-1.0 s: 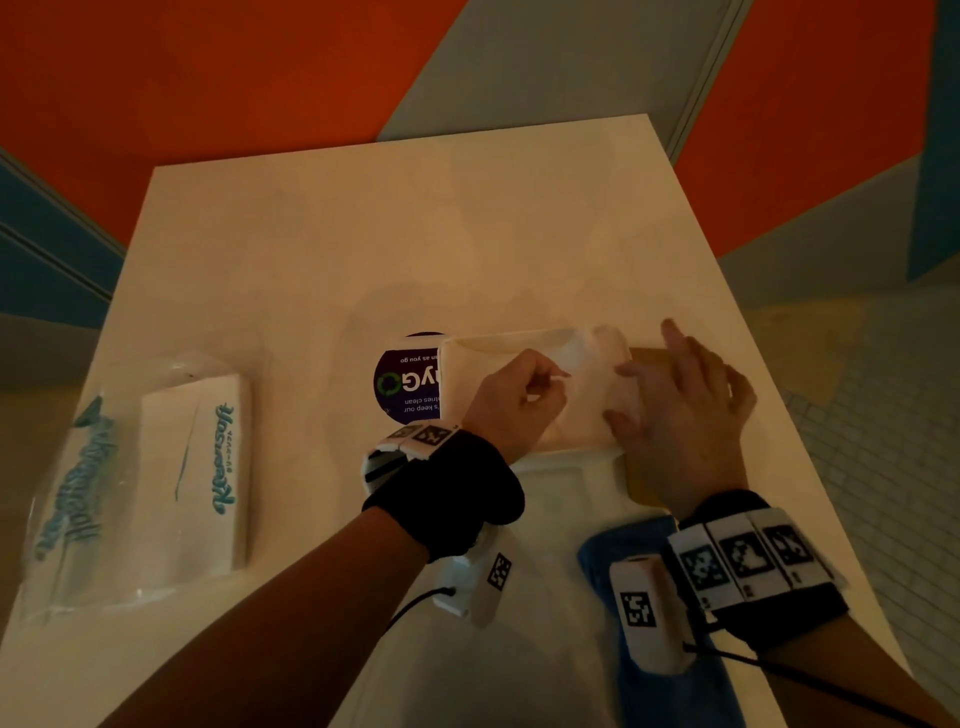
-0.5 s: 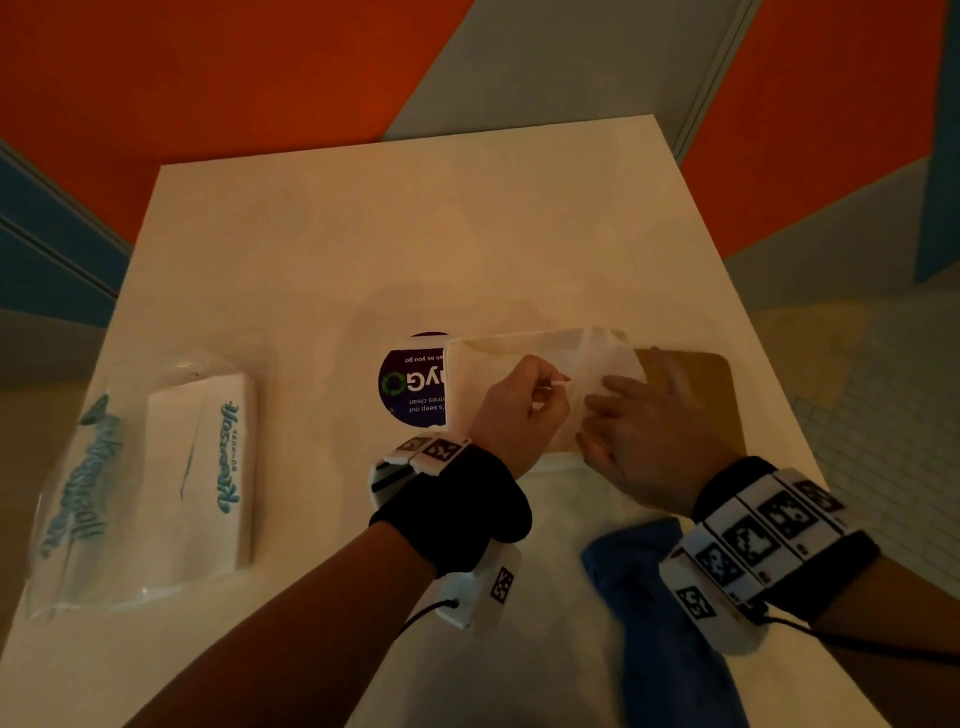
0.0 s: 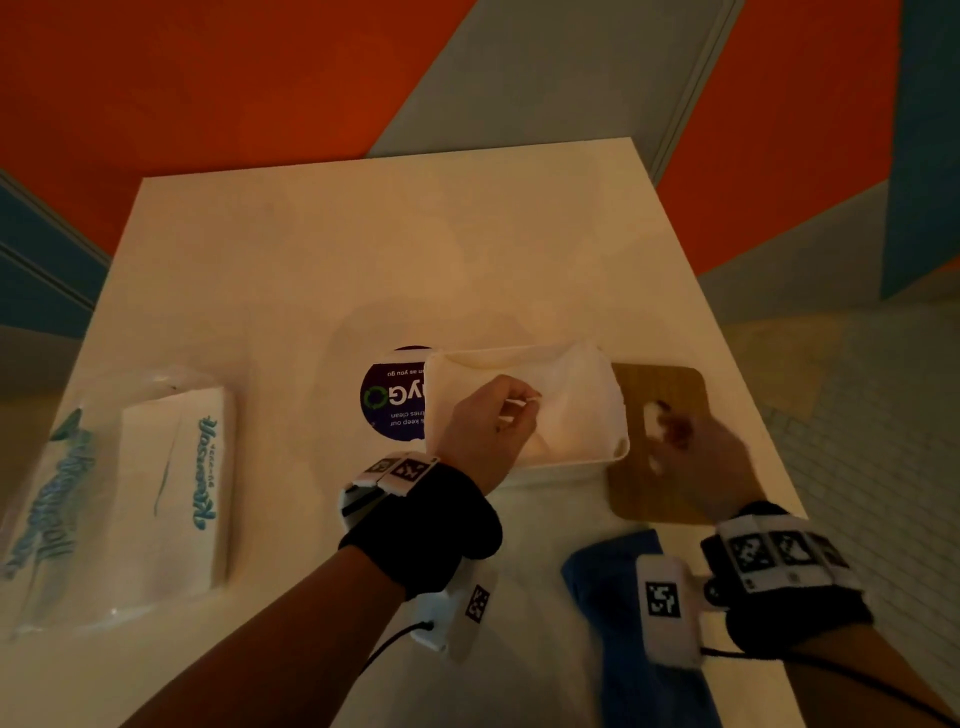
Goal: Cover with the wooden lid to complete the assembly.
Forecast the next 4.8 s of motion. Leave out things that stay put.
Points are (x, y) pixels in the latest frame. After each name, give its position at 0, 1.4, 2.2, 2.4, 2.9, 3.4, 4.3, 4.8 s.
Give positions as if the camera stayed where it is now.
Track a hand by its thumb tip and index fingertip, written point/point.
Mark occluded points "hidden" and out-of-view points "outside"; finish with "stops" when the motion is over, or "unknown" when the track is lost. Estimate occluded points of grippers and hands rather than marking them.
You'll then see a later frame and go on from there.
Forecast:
wooden lid with slot: (660, 441) (553, 395) (513, 401) (514, 403) (517, 409) (527, 414) (534, 413) (537, 414)
white tissue: (552, 402) (550, 399) (510, 396) (511, 401) (514, 409) (525, 416) (529, 414) (533, 412)
left hand: (529, 397)/(532, 396) (507, 382)/(526, 409) (447, 400)/(444, 371) (449, 408)/(442, 373) (449, 384)/(430, 341) (442, 379)/(447, 358) (451, 374)/(456, 375) (454, 376)/(447, 372)
right hand: (642, 434)/(656, 420) (605, 462)/(548, 414) (544, 451)/(490, 400) (550, 451)/(495, 404) (550, 459)/(498, 411) (562, 470)/(506, 423) (573, 480)/(518, 416) (579, 470)/(524, 407)

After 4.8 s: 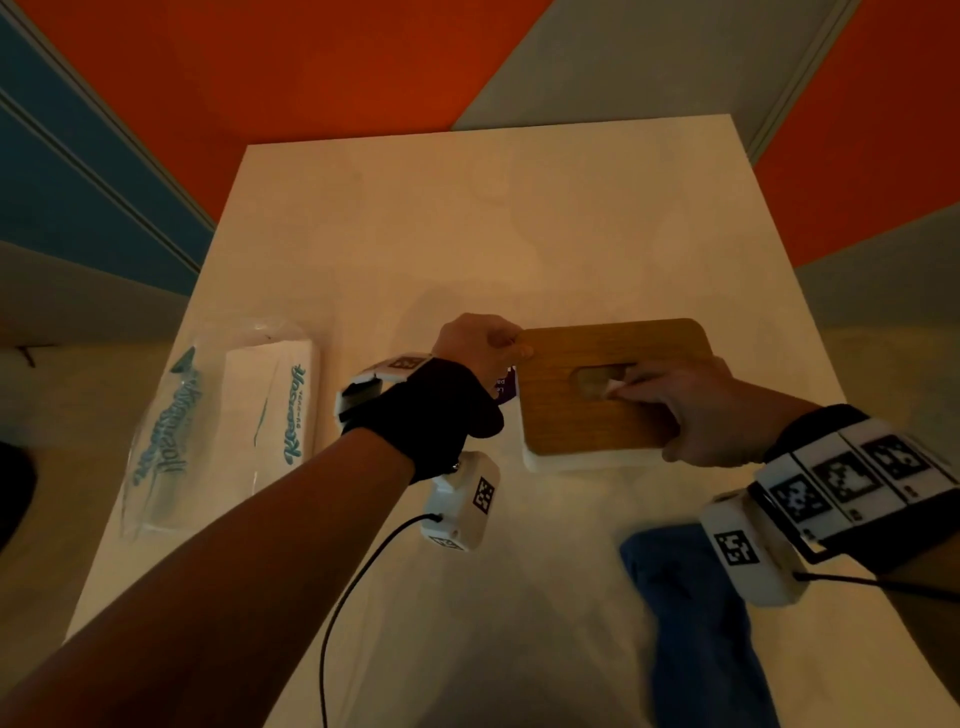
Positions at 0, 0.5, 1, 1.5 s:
wooden lid with slot: (619, 386) (610, 382) (599, 380) (598, 383)
white tissue: (609, 387) (605, 381) (598, 365) (611, 353)
left hand: (533, 344)/(524, 341) (566, 422)/(560, 354) (544, 417)/(533, 345) (547, 419)/(530, 352)
right hand: (653, 450)/(599, 382) (632, 458)/(595, 382) (612, 359)/(595, 345) (690, 343)/(660, 317)

